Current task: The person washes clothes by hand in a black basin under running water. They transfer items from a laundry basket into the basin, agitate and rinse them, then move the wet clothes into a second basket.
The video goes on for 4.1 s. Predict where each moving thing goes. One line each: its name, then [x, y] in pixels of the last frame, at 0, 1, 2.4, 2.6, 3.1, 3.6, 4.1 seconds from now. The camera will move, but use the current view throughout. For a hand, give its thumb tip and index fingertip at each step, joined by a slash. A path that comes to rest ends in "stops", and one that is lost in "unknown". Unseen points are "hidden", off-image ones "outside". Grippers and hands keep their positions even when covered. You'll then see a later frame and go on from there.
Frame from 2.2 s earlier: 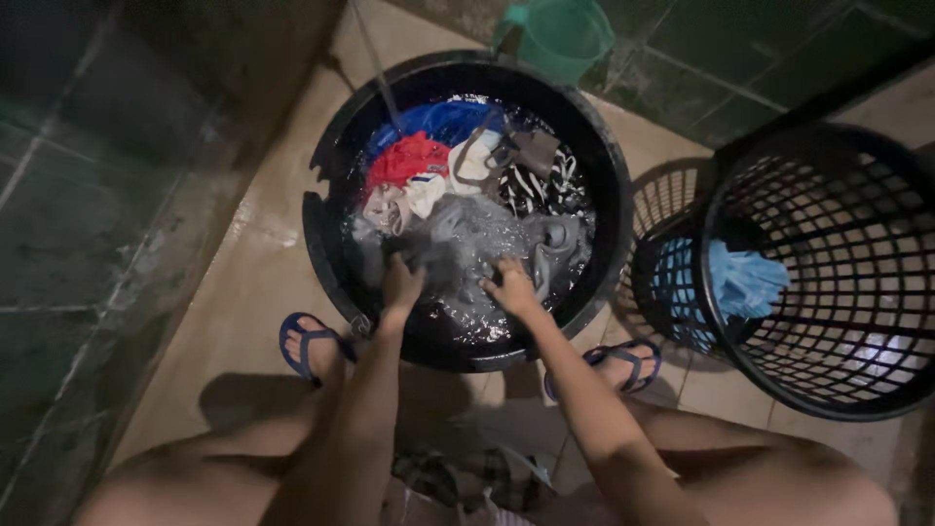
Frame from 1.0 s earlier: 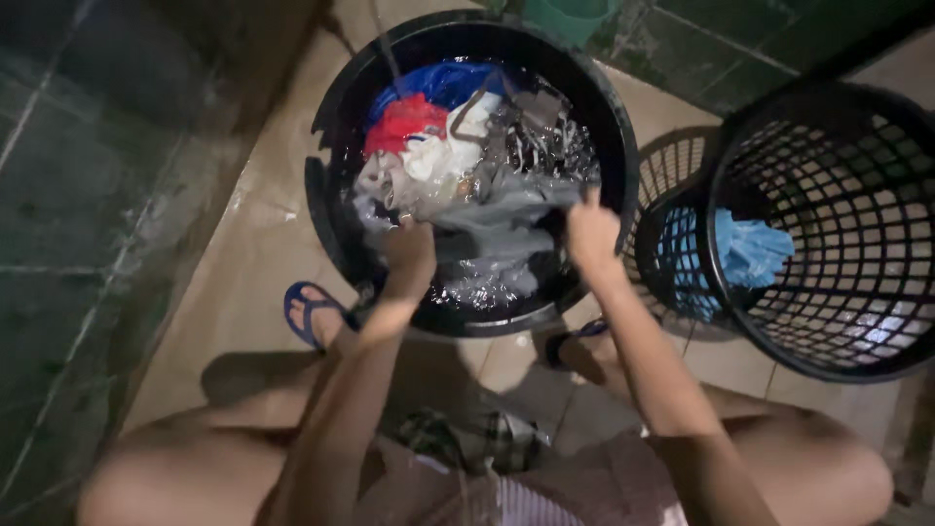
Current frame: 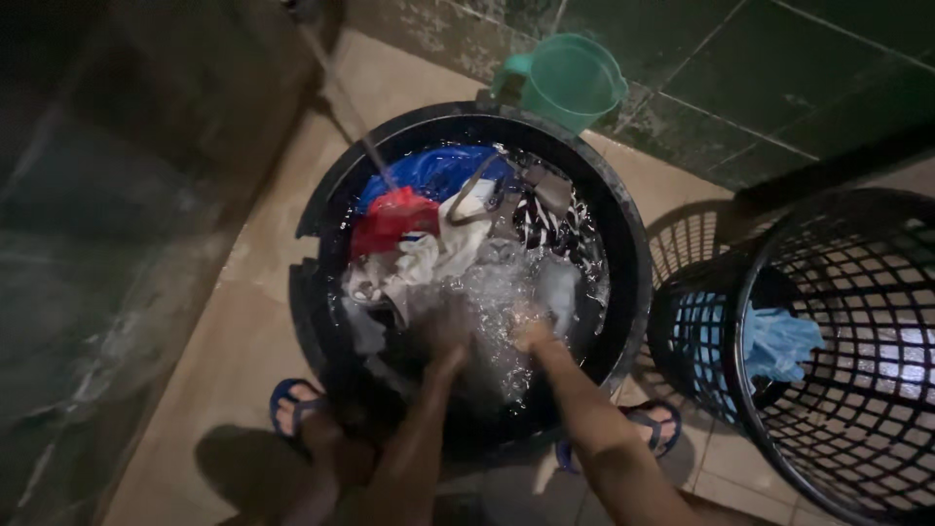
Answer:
gray garment: [500, 304] [475, 330] outside [646, 332] [518, 292] [487, 303] [459, 301]
left hand: [471, 324]/[456, 300] [363, 276]/[381, 241] [521, 223]/[475, 205] [471, 170]/[471, 145] [494, 260]/[485, 238] [434, 232]/[422, 203] [440, 242]/[424, 211]
right hand: [513, 339]/[510, 294] [618, 329]/[612, 268] outside [826, 382]/[849, 355] [545, 253]/[499, 244] [551, 296]/[520, 294] [588, 298]/[509, 291]

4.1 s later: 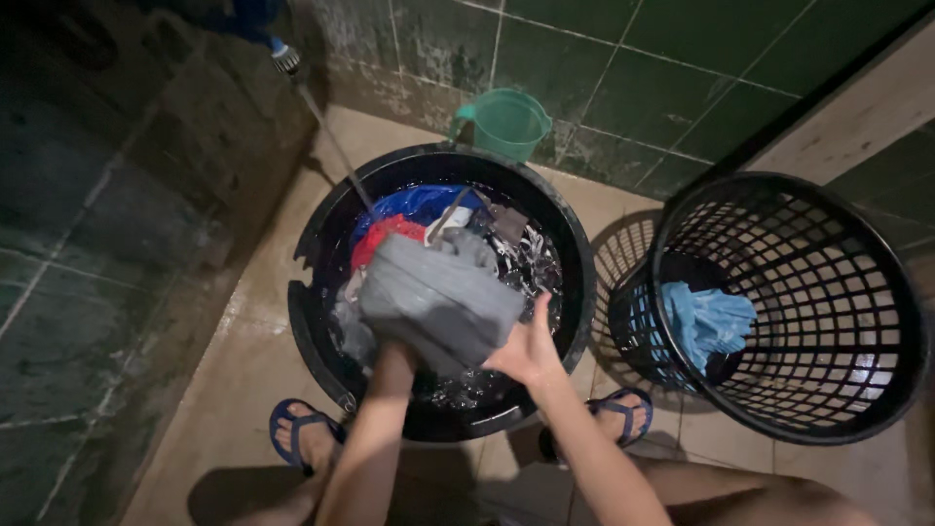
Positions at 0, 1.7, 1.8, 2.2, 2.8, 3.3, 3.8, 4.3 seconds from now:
gray garment: [438, 301] hidden [888, 272] [700, 304] [677, 282] stops
beige garment: [352, 295] [352, 295] [352, 295] [373, 304] [384, 324] [397, 344] [443, 332] [447, 325]
left hand: [422, 263]/[408, 240] [433, 307]/[437, 297] [403, 317]/[407, 313] [405, 324]/[411, 324] [428, 326]/[426, 333] [397, 296]/[408, 291] [421, 327]/[414, 319] [426, 338]/[424, 338]

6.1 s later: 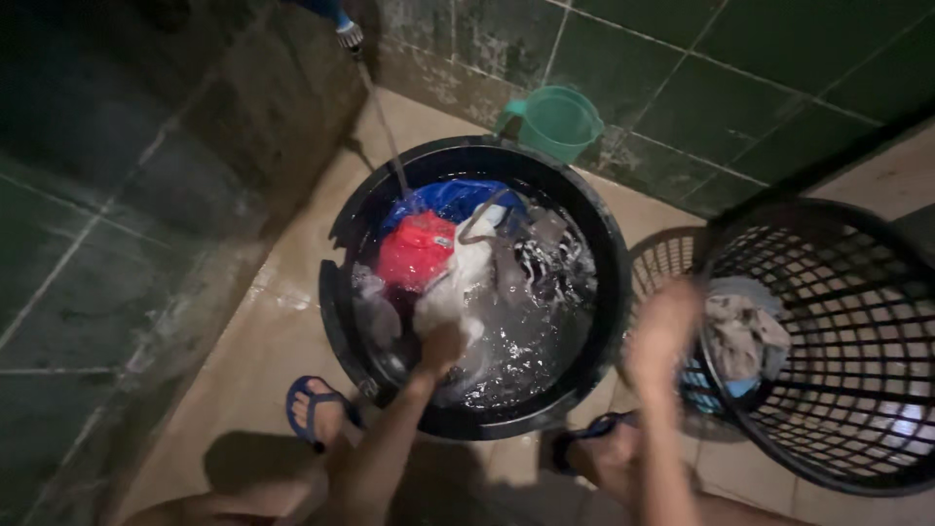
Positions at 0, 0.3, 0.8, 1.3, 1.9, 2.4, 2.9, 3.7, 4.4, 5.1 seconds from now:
white shirt with red print: [450, 307] [471, 298] [470, 298] [469, 324] [470, 313] [476, 348] [493, 313] [465, 309] [471, 304] [455, 330]
left hand: [468, 326]/[457, 320] [442, 288]/[444, 278] [469, 291]/[474, 291] [434, 305]/[421, 302] [478, 348]/[463, 328] [471, 326]/[477, 334] [415, 307]/[418, 299] [453, 355]/[444, 345] [452, 334]/[450, 329] [341, 356]/[340, 351]
right hand: [652, 304]/[660, 294] [525, 284]/[501, 276] [488, 282]/[491, 286] [490, 330]/[508, 311] [463, 343]/[467, 330] [498, 318]/[504, 328] [591, 302]/[608, 295] [503, 324]/[500, 319] [472, 354]/[470, 358] [471, 283]/[480, 265]

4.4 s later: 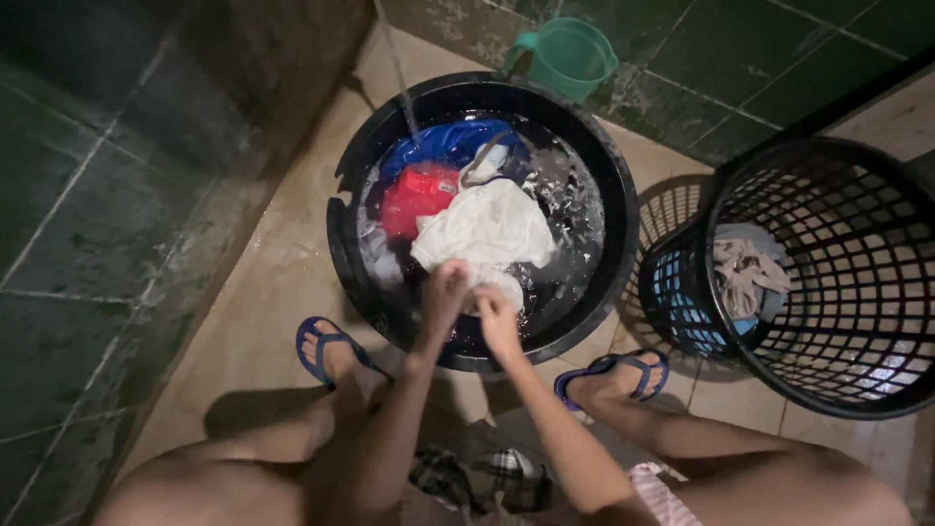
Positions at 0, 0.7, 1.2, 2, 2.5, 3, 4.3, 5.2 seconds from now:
white shirt with red print: [482, 238] [467, 261] [489, 259] [491, 273] [496, 280] [479, 244] [479, 255] [483, 261]
left hand: [463, 269]/[460, 265] [355, 288]/[353, 284] [495, 265]/[501, 264] [435, 234]/[435, 226] [452, 268]/[456, 261] [442, 265]/[438, 251] [453, 258]/[464, 249] [456, 282]/[458, 260]
right hand: [482, 291]/[479, 295] [484, 216]/[492, 200] [479, 243]/[483, 226] [529, 261]/[528, 257] [572, 271]/[574, 260] [488, 269]/[511, 239] [442, 256]/[447, 251] [484, 275]/[484, 279]

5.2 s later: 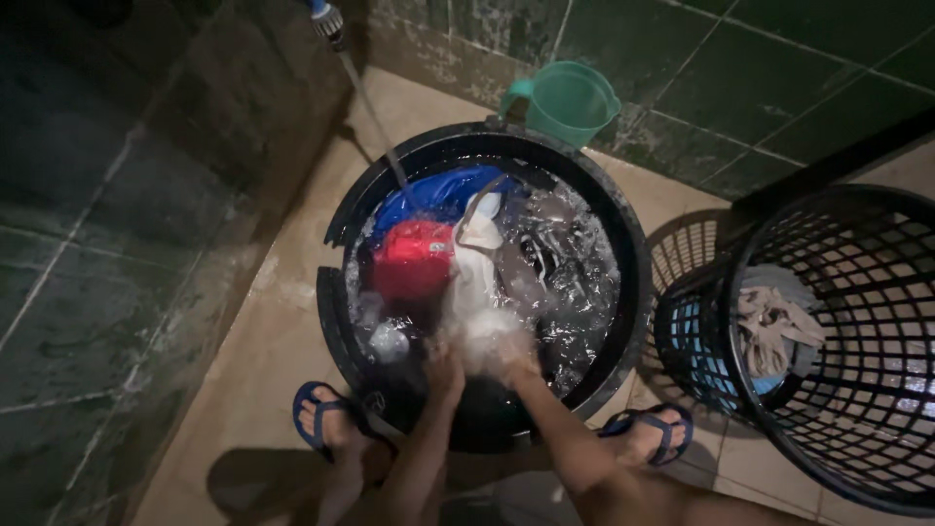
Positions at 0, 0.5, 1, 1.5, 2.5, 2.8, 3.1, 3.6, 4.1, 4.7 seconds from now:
white shirt with red print: [482, 336] [519, 335] [493, 336] [527, 326] [711, 365] stops
black garment: hidden hidden hidden hidden [510, 374] [504, 314] [469, 300] [491, 325] [446, 308] [481, 346]
left hand: [458, 344]/[460, 320] [510, 320]/[504, 304] [491, 308]/[495, 308] [542, 315]/[530, 305] [523, 341]/[515, 340] [518, 304]/[523, 297] [445, 250]/[447, 235] [344, 279]/[344, 279] [484, 369]/[470, 317] [483, 383]/[446, 323]
right hand: [488, 334]/[489, 336] [531, 315]/[509, 310] [483, 327]/[494, 310] [529, 297]/[505, 291] [588, 324]/[558, 319] [546, 335]/[513, 322] [519, 338]/[517, 338] [619, 295]/[631, 299] [507, 362]/[518, 320] [497, 354]/[498, 322]

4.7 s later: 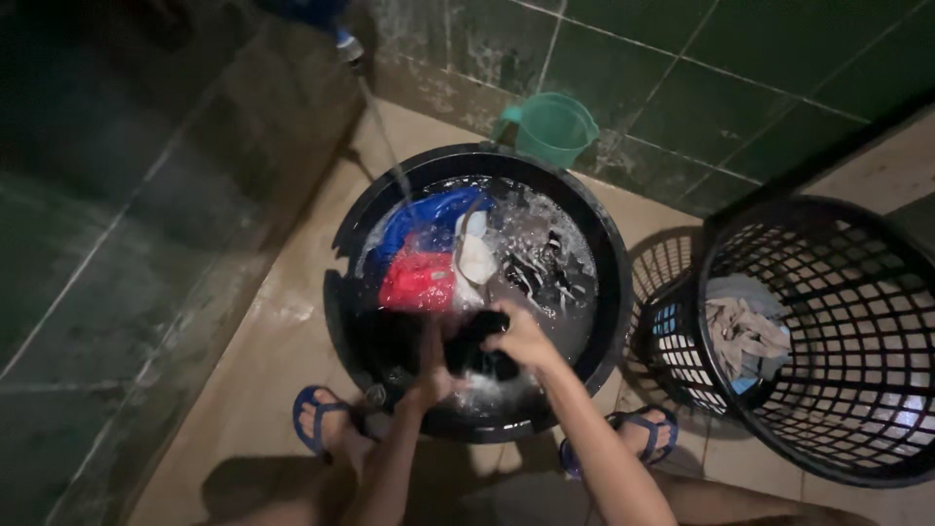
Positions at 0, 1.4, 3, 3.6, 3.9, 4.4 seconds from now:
black garment: [470, 343] [478, 302] [594, 297] [747, 300] stops
left hand: [472, 380]/[437, 322] [453, 299]/[472, 283] [506, 315]/[508, 296] [509, 304]/[478, 296] [497, 301]/[488, 302] [469, 296]/[449, 284]
right hand: [485, 347]/[486, 318] [515, 291]/[489, 286] [671, 277]/[663, 276] [643, 296]/[648, 289] [556, 308]/[549, 313] [499, 303]/[505, 277]

